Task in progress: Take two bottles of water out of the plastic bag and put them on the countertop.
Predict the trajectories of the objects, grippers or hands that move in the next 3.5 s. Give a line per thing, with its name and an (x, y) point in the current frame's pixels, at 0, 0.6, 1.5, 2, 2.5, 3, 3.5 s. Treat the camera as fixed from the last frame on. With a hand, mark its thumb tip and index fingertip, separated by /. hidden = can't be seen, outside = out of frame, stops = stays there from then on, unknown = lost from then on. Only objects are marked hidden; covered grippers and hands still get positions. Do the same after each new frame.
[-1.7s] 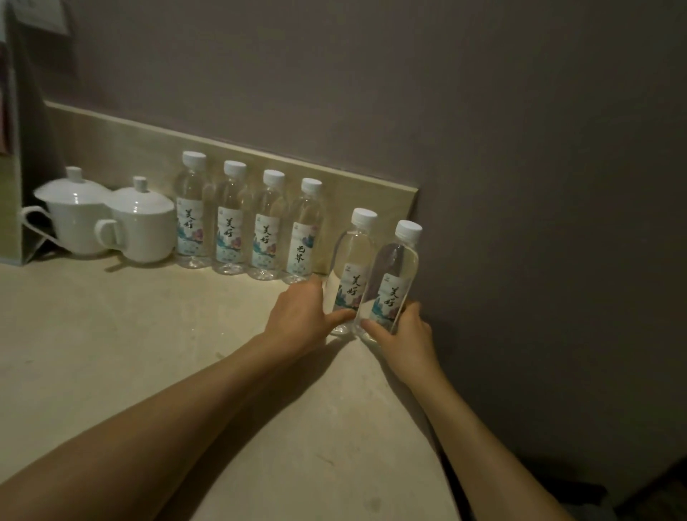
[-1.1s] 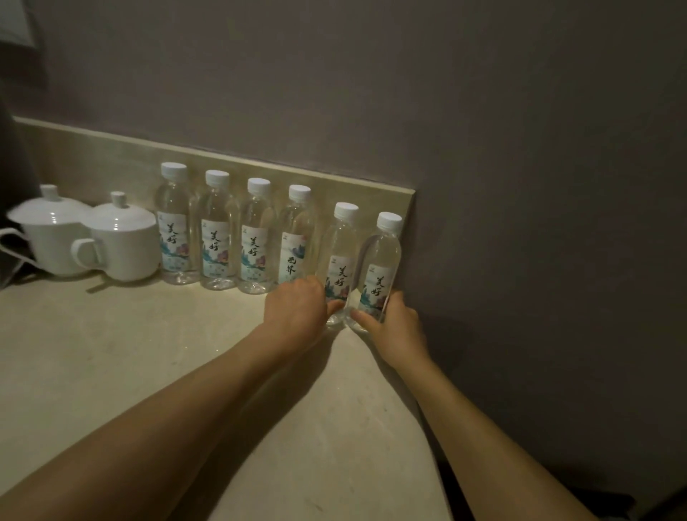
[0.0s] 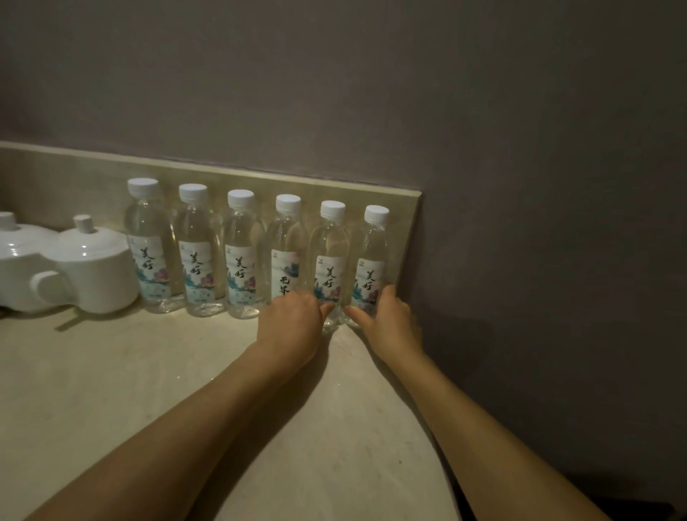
left hand: (333, 298)/(309, 305) (329, 294)/(309, 310) (330, 295)/(312, 311) (336, 301)/(316, 312) (351, 315)/(332, 329) (601, 414)/(559, 417) outside
right hand: (344, 305)/(376, 296) (346, 303)/(377, 296) (347, 303)/(382, 295) (354, 308)/(381, 301) (398, 325)/(414, 317) (668, 413)/(660, 406) outside

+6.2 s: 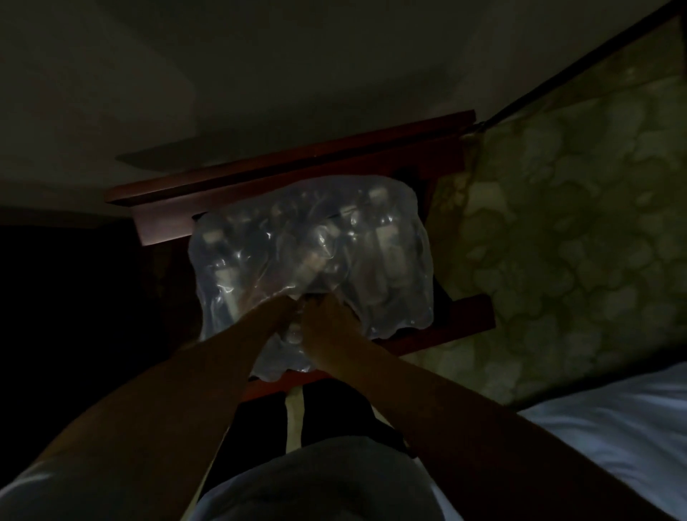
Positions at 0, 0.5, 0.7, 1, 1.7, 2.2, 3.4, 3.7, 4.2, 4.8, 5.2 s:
clear water bottle with white cap: hidden hidden hidden hidden (251, 399) outside hidden hidden hidden hidden hidden
clear water bottle with white cap: hidden hidden hidden hidden (335, 390) outside hidden hidden hidden hidden hidden

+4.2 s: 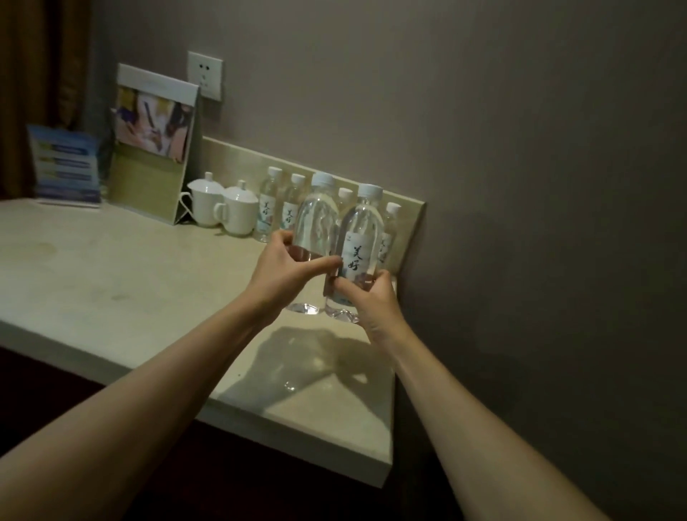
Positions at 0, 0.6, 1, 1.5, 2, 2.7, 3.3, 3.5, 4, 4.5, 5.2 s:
clear water bottle with white cap: (315, 245) (284, 242) (267, 234) (260, 217) (267, 217) (275, 215) stops
clear water bottle with white cap: (356, 255) (318, 246) (297, 241) (286, 227) (291, 228) (301, 225) (300, 223) stops
left hand: (341, 263)/(306, 236) (298, 256)/(297, 231) (279, 247)/(273, 222) (267, 233)/(265, 209) (269, 235)/(263, 221) (278, 231)/(269, 217) (275, 229)/(268, 217) (276, 228)/(267, 217) (276, 230)/(266, 217) (276, 229)/(267, 215) (272, 234)/(262, 240)
right hand: (329, 279)/(356, 267) (300, 264)/(317, 250) (277, 258)/(296, 244) (265, 241)/(287, 234) (271, 242)/(298, 240) (282, 237)/(313, 233) (281, 235)/(310, 231) (279, 235)/(311, 232) (276, 236)/(314, 237) (276, 238)/(303, 241) (285, 240)/(313, 242)

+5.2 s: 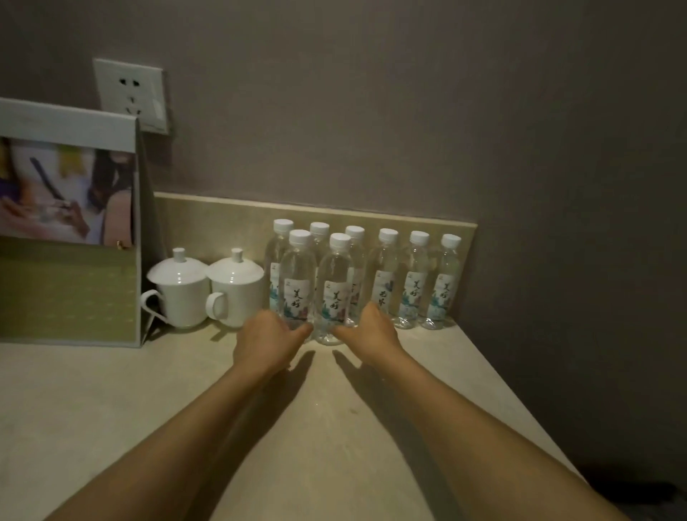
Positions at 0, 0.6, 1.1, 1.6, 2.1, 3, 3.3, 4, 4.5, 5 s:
left hand: (310, 322)/(297, 334) (579, 343)/(558, 355) outside outside outside outside outside outside outside outside
right hand: (328, 323)/(359, 311) (605, 340)/(608, 329) outside outside outside outside outside outside outside outside

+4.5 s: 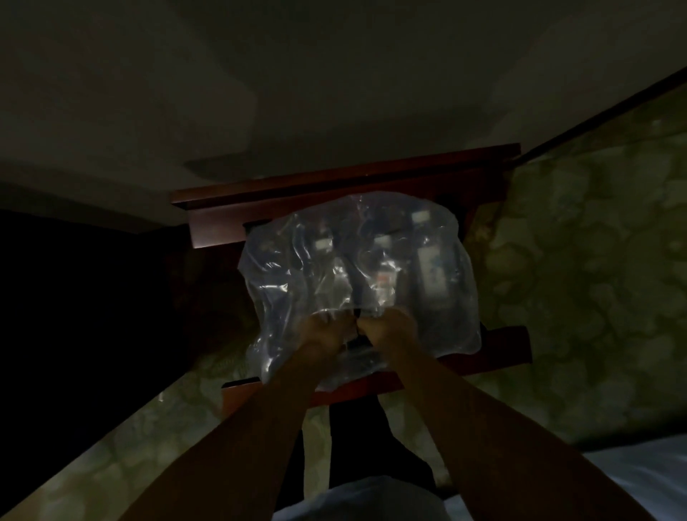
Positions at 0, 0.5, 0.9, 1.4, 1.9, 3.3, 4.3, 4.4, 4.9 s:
clear water bottle with white cap: (333, 286) (346, 328) (352, 343) (364, 403) outside hidden hidden hidden hidden
clear water bottle with white cap: (384, 283) (392, 296) (400, 323) (432, 378) (488, 520) hidden hidden hidden hidden
left hand: (352, 318)/(354, 322) (354, 310)/(366, 332) (361, 324)/(354, 332) (402, 399)/(388, 403) outside unknown
right hand: (360, 316)/(367, 326) (366, 298)/(371, 311) (379, 327)/(416, 314) (402, 372)/(441, 364) outside/(463, 454) unknown

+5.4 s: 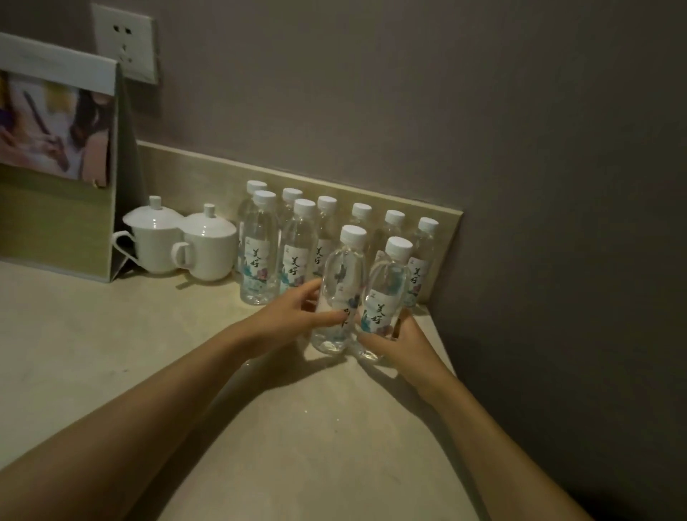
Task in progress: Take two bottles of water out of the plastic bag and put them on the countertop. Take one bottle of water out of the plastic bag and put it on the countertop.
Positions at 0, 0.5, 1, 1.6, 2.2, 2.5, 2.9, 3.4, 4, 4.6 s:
clear water bottle with white cap: (340, 290) (341, 291) (338, 284) (335, 272) (335, 264) stops
clear water bottle with white cap: (383, 301) (382, 300) (378, 293) (371, 281) (369, 273) stops
left hand: (347, 315)/(345, 289) (349, 322)/(334, 293) (343, 312)/(323, 303) (338, 299)/(319, 302) (338, 286)/(319, 293) (337, 286)/(317, 294) (337, 286)/(318, 297) (337, 287)/(319, 299) (334, 306)/(316, 307) (415, 326)/(397, 340)
right hand: (352, 338)/(371, 306) (358, 334)/(378, 313) (355, 324)/(379, 312) (350, 307)/(377, 297) (350, 295)/(379, 288) (352, 293)/(382, 285) (351, 292)/(381, 286) (350, 293)/(381, 286) (353, 307)/(374, 301) (442, 327)/(451, 318)

